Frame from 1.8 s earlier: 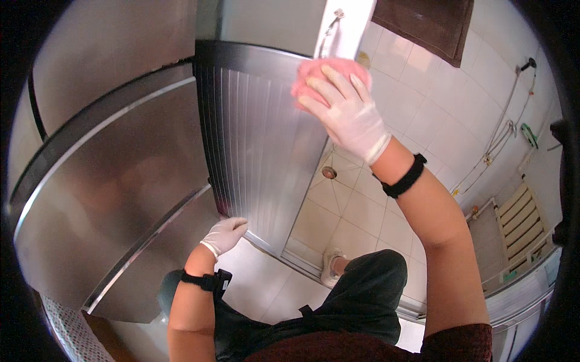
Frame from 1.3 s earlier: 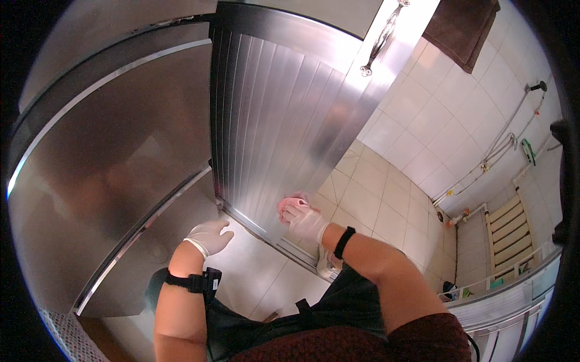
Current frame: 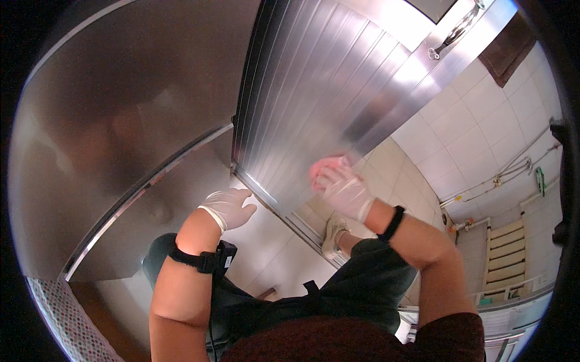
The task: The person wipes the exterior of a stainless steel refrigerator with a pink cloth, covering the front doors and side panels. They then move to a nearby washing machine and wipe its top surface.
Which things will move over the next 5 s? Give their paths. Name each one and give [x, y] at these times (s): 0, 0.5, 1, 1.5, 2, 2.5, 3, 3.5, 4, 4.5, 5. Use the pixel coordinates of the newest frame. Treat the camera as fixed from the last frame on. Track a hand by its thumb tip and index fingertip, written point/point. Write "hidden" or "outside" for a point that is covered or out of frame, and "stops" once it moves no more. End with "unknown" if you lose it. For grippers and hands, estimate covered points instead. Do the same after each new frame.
pink cloth: [328, 169] [291, 209] [289, 213] [314, 186] [284, 218] [302, 198] [346, 144] [288, 200] [279, 212] [294, 198] [376, 92]
left hand: [253, 207]/[248, 192] [235, 220]/[230, 204] [236, 221]/[231, 204] [242, 223]/[237, 208] [224, 233]/[217, 214] [235, 223]/[229, 208] [236, 222]/[230, 205] [218, 240]/[213, 222] [221, 242]/[216, 222] [221, 241]/[217, 221] [231, 228]/[224, 211]
right hand: [327, 192]/[321, 185] [302, 212]/[296, 211] [306, 218]/[291, 216] [313, 202]/[306, 193] [300, 223]/[289, 224] [309, 205]/[301, 200] [335, 174]/[326, 163] [287, 213]/[283, 206] [284, 218]/[281, 220] [292, 213]/[291, 206] [367, 117]/[353, 102]

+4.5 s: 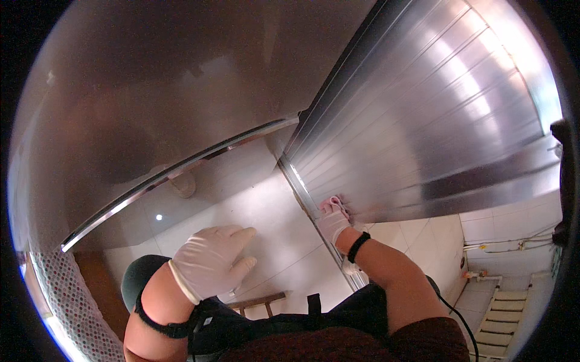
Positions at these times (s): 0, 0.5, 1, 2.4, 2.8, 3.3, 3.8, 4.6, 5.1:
pink cloth: [333, 207] [481, 147] [375, 180] [450, 36] [367, 93] [334, 199] [478, 118] [324, 237] [385, 259]
left hand: [250, 260]/[249, 232] [264, 243]/[260, 217] [260, 247]/[258, 221] [280, 251]/[277, 229] [272, 253]/[270, 229] [262, 246]/[260, 225] [274, 241]/[268, 220] [273, 236]/[269, 213] [288, 227]/[284, 211]
right hand: [327, 222]/[328, 214] [460, 171]/[455, 150] [363, 199]/[357, 181] [415, 69]/[403, 37] [349, 110]/[342, 82] [325, 211]/[323, 199] [463, 141]/[456, 102] [329, 244]/[323, 236] [401, 260]/[385, 246]

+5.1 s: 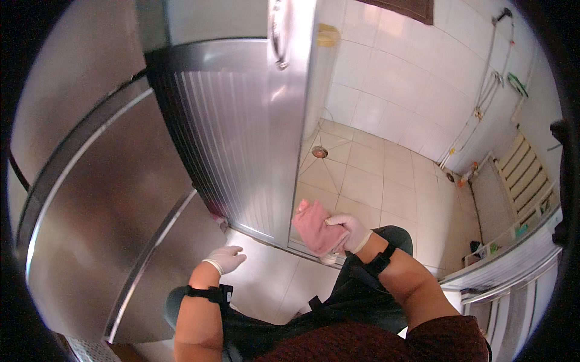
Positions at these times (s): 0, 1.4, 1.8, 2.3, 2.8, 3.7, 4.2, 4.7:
pink cloth: [317, 228] [332, 171] [330, 168] [342, 160] [305, 206] [287, 223] [319, 136] [297, 213]
metal sliding door with glass pane: [237, 109] [237, 109] [237, 109] [245, 88] [249, 115] [231, 147] [258, 100] [240, 103]
left hand: [245, 256]/[240, 250] [319, 307]/[318, 312] [310, 226]/[302, 224] [284, 199]/[276, 192] [300, 205]/[280, 195] [295, 207]/[269, 204] [306, 195]/[285, 184] [287, 212]/[280, 198]
right hand: [327, 219]/[312, 220] [339, 169]/[329, 163] [334, 163]/[324, 154] [348, 158]/[333, 145] [301, 204]/[297, 205] [289, 217]/[281, 221] [314, 155]/[323, 117] [293, 220]/[290, 205]

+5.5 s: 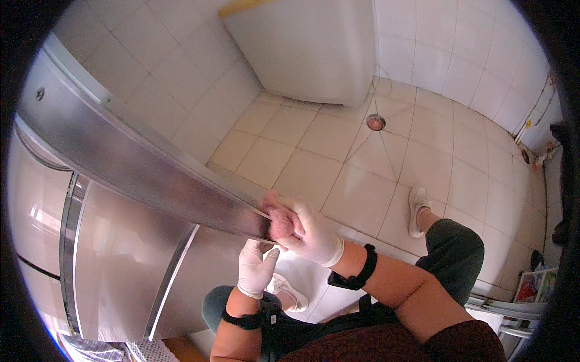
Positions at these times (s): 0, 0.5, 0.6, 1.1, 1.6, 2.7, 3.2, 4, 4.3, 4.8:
pink cloth: [281, 220] [301, 231] [279, 217] [261, 207] [313, 241] [246, 225] [291, 237] [287, 236] [291, 236] [201, 201]
metal sliding door with glass pane: [136, 167] [144, 166] [143, 166] [138, 163] [151, 209] [144, 208] [158, 220] [168, 222] [169, 220] [155, 218]
left hand: [279, 251]/[274, 233] [277, 248]/[273, 235] [277, 248]/[275, 237] [276, 252]/[273, 237] [265, 263]/[255, 248] [293, 272]/[268, 252] [284, 281]/[260, 266] [289, 280]/[267, 267] stops
right hand: [276, 238]/[275, 203] [293, 236]/[291, 225] [270, 227]/[264, 213] [260, 221]/[254, 186] [311, 242]/[309, 237] [257, 221]/[230, 226] [282, 236]/[284, 244] [299, 235]/[275, 236] [291, 243]/[290, 240] [211, 207]/[184, 202]

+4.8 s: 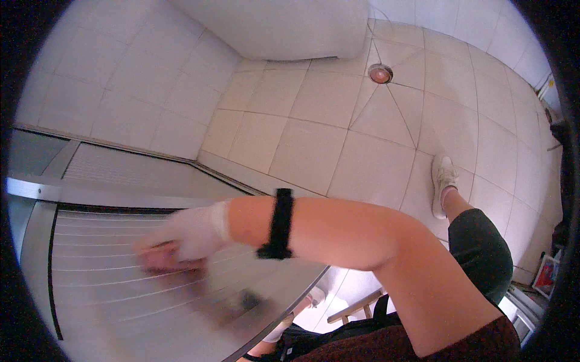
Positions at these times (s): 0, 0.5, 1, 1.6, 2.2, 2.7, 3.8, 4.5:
pink cloth: [165, 256] [307, 238] [172, 294] [341, 239] [311, 247] [142, 290] [68, 238] [216, 200]
metal sliding door with glass pane: [131, 281] [141, 277] [112, 271] [142, 269] [113, 206] [119, 168] [75, 279] [74, 255]
left hand: [289, 308]/[268, 293] [287, 305]/[268, 291] [297, 289]/[275, 272] [286, 301]/[280, 293] [298, 269]/[275, 265] [288, 251]/[265, 248] [271, 297]/[265, 273] [270, 313]/[266, 289]
right hand: [176, 261]/[148, 262] [305, 245]/[307, 247] [180, 301]/[180, 292] [339, 237]/[340, 241] [287, 238]/[290, 244] [137, 304]/[106, 241] [73, 239]/[40, 220] [224, 217]/[215, 211]

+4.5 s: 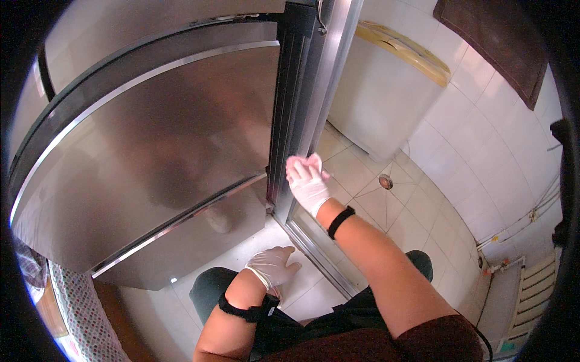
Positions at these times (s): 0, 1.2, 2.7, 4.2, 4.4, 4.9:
pink cloth: [304, 167] [299, 204] [36, 182] [123, 172] [266, 128] [266, 128]
left hand: [298, 266]/[292, 249] [259, 246]/[254, 238] [217, 279]/[210, 263] [215, 273]/[209, 259] [203, 265]/[195, 251] outside
right hand: [295, 181]/[294, 172] [304, 184]/[289, 188] [44, 218]/[34, 207] [131, 205]/[116, 204] [263, 140]/[251, 128] [262, 141]/[253, 131]

